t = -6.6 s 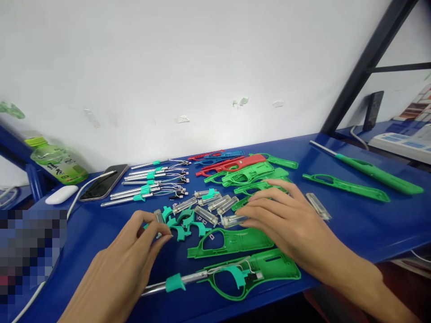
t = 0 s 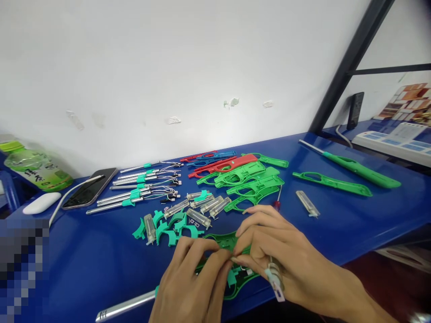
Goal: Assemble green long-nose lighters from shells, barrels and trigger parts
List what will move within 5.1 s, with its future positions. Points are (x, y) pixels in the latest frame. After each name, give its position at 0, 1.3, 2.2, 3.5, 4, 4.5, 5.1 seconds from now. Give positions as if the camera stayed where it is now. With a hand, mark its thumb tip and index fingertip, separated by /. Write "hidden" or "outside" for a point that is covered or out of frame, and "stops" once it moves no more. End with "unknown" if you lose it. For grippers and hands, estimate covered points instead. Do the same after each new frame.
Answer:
clear plastic fuel tank: (273, 275) (251, 249) (253, 254) (246, 256) (246, 257) stops
left hand: (219, 263)/(232, 255) (221, 262)/(235, 260) (217, 266)/(234, 260) (214, 265)/(230, 259) (215, 266)/(230, 258) (215, 264)/(229, 262) (214, 270)/(229, 264)
right hand: (243, 255)/(262, 274) (244, 250)/(249, 254) (240, 270)/(248, 255) (248, 258)/(240, 252) (248, 259)/(242, 255) (248, 259)/(241, 254) (249, 263)/(243, 256)

